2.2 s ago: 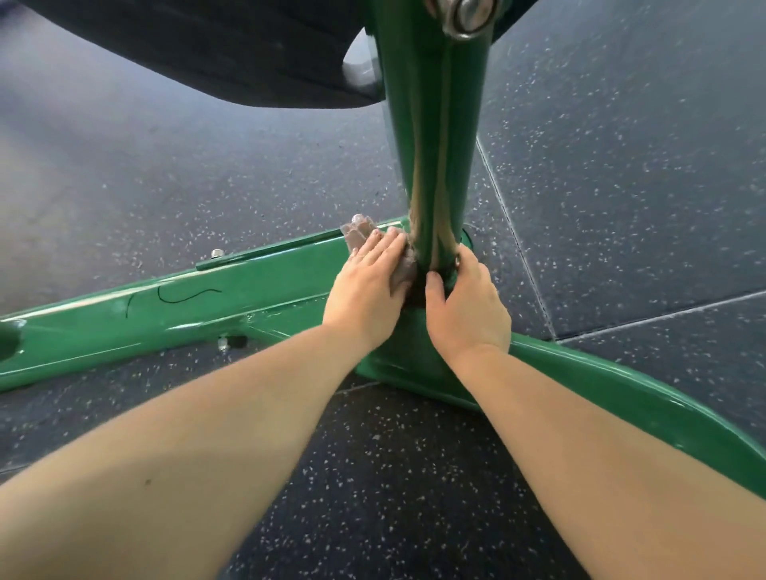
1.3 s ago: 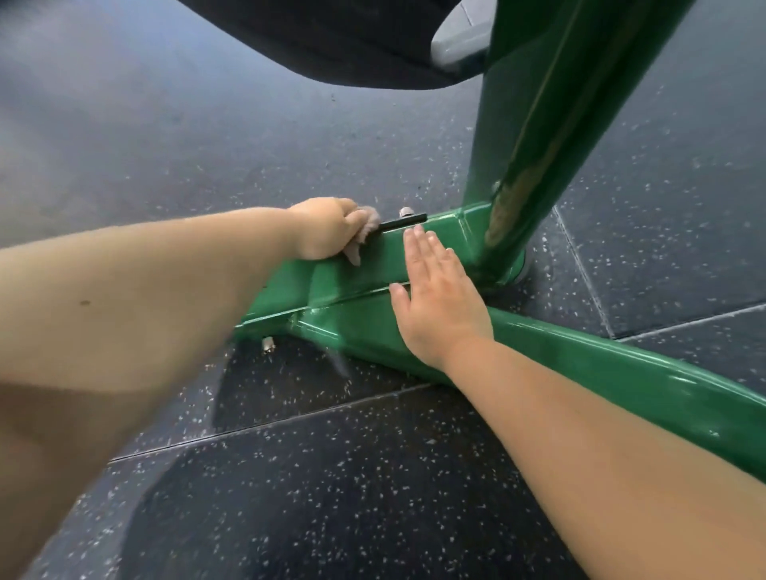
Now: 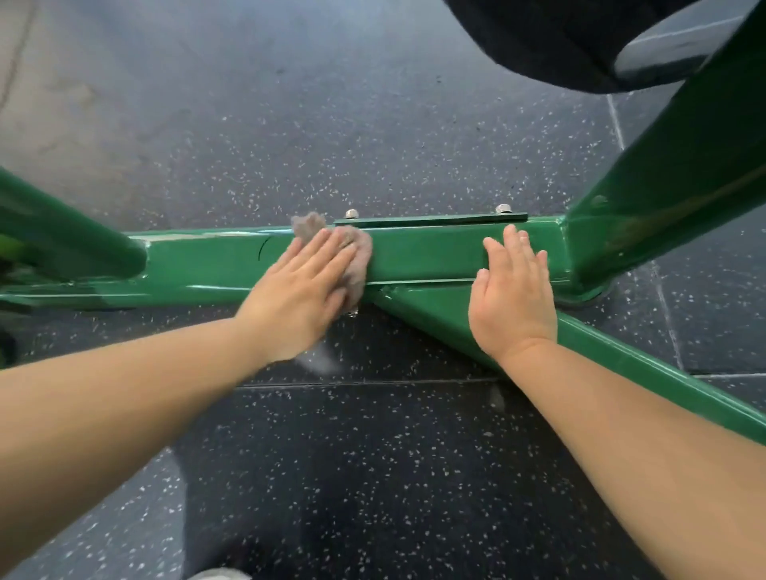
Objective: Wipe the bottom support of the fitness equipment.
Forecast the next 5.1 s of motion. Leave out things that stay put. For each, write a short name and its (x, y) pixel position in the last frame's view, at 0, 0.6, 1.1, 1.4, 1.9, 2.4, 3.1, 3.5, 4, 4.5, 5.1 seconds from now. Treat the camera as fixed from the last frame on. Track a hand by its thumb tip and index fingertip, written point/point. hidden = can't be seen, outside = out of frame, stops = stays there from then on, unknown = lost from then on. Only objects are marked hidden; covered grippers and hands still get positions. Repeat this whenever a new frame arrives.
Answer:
small gray-brown cloth: (335, 251) (315, 233) (255, 234) (321, 247) (332, 256) (288, 264) (324, 244) (302, 248) (218, 255) (153, 279) (119, 286)
left hand: (347, 285)/(353, 239) (320, 229)/(324, 229) (253, 212)/(251, 235) (334, 292)/(336, 242) (327, 292)/(346, 243) (284, 304)/(303, 248) (334, 242)/(330, 207) (291, 210)/(288, 221) (204, 236)/(193, 247) (148, 316)/(160, 284) (116, 291)/(132, 271)
right hand: (482, 267)/(483, 237) (431, 219)/(420, 216) (431, 219)/(420, 214) (430, 219)/(419, 214) (429, 219)/(419, 214) (365, 233)/(355, 211) (362, 234)/(362, 209) (360, 236)/(359, 211) (361, 237)/(358, 212) (361, 235)/(358, 214) (267, 289)/(266, 234)

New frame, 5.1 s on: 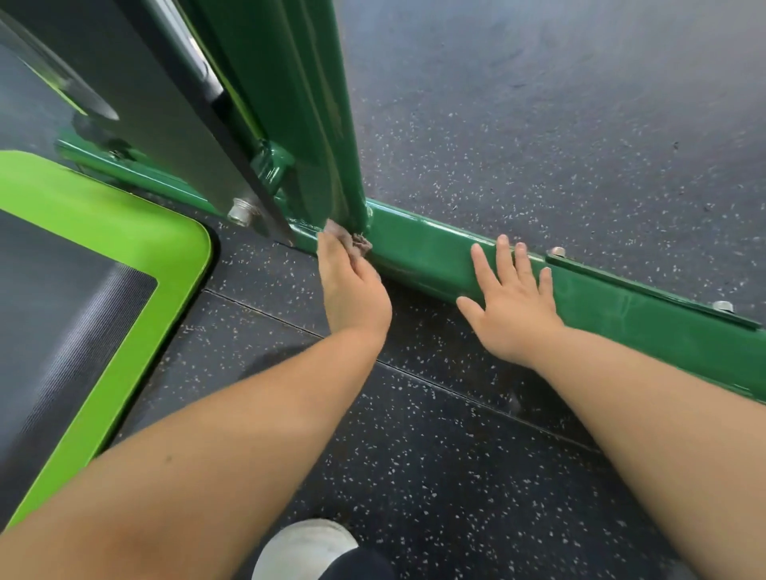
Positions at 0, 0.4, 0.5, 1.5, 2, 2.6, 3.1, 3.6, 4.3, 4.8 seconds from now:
small gray-brown cloth: (347, 242) (314, 246) (328, 242) (431, 212) (620, 272) (594, 296) (345, 261) (323, 249) (551, 349) hidden
left hand: (347, 246)/(359, 232) (300, 245)/(271, 231) (330, 242)/(312, 223) (437, 255)/(453, 234) (614, 327)/(643, 283) (568, 351)/(590, 334) (328, 247)/(312, 242) (302, 241)/(279, 230) (544, 361)/(565, 344) unknown
right hand: (462, 292)/(478, 242) (464, 296)/(478, 242) (463, 295)/(478, 242) (503, 281)/(505, 239) (684, 340)/(705, 301) (708, 353)/(716, 310) (556, 292)/(559, 252) (538, 301)/(545, 258) (678, 383)/(649, 345) unknown

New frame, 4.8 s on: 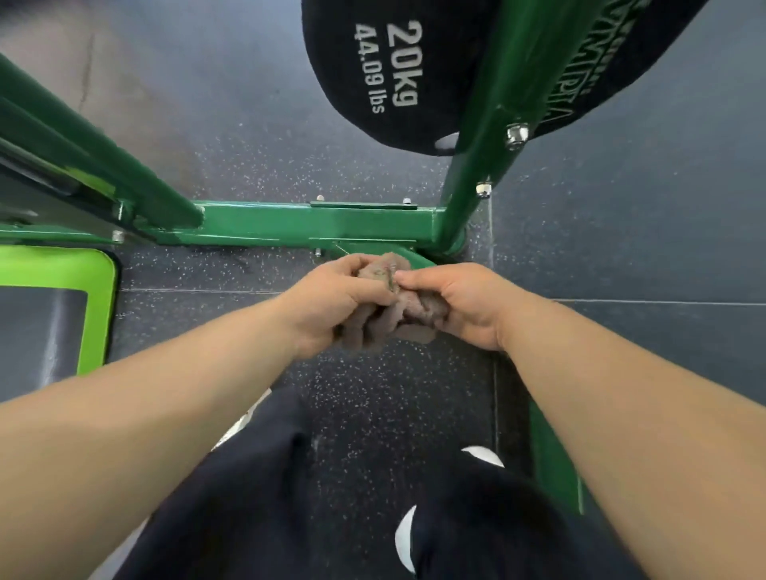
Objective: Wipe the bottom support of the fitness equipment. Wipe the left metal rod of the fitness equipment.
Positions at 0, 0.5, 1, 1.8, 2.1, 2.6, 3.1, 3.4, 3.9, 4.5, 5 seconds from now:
small gray-brown cloth: (393, 305) (476, 426) hidden hidden hidden hidden hidden hidden hidden hidden hidden
left hand: (397, 298)/(397, 275) (436, 415)/(454, 308) unknown
right hand: (389, 284)/(384, 291) (550, 365)/(477, 271) unknown

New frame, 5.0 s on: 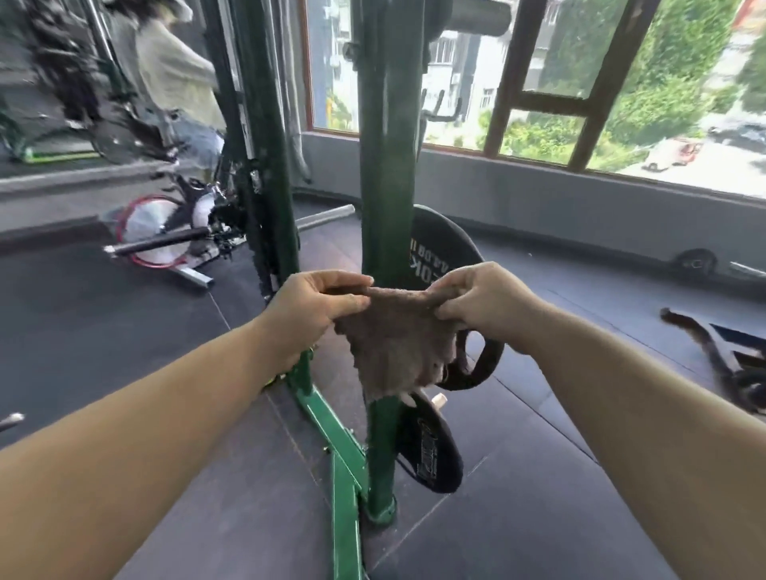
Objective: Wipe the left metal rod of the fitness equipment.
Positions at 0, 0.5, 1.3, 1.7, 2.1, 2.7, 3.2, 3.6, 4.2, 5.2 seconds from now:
small gray-brown cloth: (397, 338) (247, 321) (301, 320) (361, 292) (476, 343) (466, 347) (186, 252) (129, 172) (153, 141) (224, 87)
left hand: (367, 307)/(373, 285) (211, 291)/(194, 298) (289, 299)/(289, 289) (341, 272)/(341, 260) (452, 306)/(442, 306) (430, 336)/(443, 325) (169, 258)/(170, 250) (105, 168)/(116, 172) (136, 140)/(139, 137) (219, 89)/(231, 78)
right hand: (440, 316)/(424, 306) (280, 291)/(287, 294) (324, 302)/(317, 295) (364, 280)/(359, 280) (479, 325)/(468, 316) (476, 359)/(466, 342) (191, 247)/(198, 234) (149, 165)/(148, 154) (167, 136)/(168, 130) (222, 73)/(221, 71)

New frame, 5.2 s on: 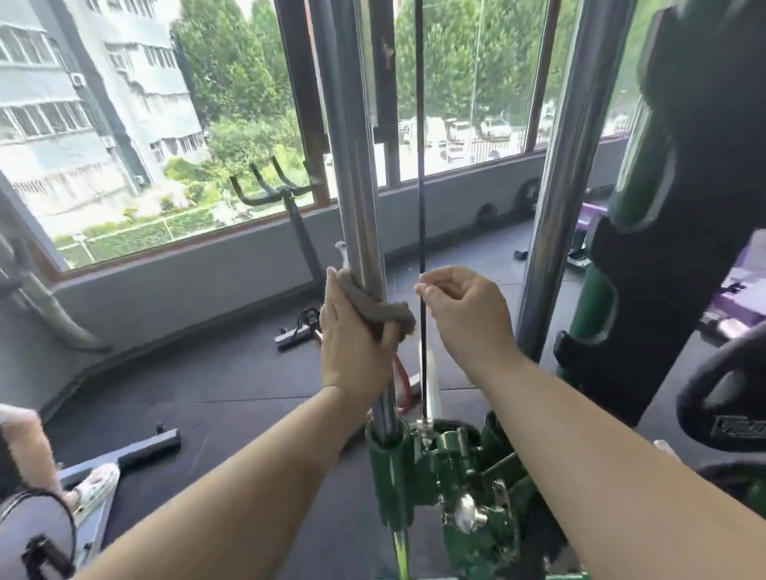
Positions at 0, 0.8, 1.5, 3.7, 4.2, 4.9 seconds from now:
small gray-brown cloth: (377, 307) outside outside hidden hidden hidden
left hand: (397, 319)/(350, 280) outside outside unknown
right hand: (425, 283)/(417, 280) outside unknown

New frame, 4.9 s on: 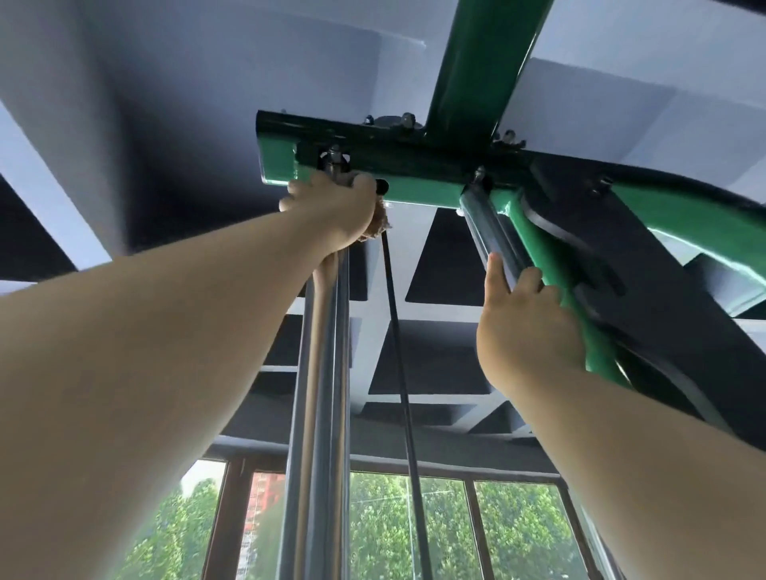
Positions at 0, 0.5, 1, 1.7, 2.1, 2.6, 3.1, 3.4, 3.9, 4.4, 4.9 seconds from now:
small gray-brown cloth: (371, 213) (343, 191) (355, 221) (344, 221) (337, 261) (304, 298) (309, 198) (327, 333) (300, 481) outside outside
left hand: (353, 174)/(319, 180) (356, 193)/(355, 193) (321, 203)/(352, 225) (357, 213)/(348, 218) (362, 249)/(359, 260) (312, 301)/(318, 297) (275, 311)/(293, 315) (299, 432)/(321, 450) outside outside outside
right hand: (507, 317)/(502, 244) (500, 311)/(502, 247) (497, 310)/(504, 246) (501, 313)/(499, 245) (501, 321)/(502, 254) (325, 290)/(307, 296) (309, 182)/(323, 205) (316, 334)/(317, 345) (264, 477)/(268, 507) outside outside

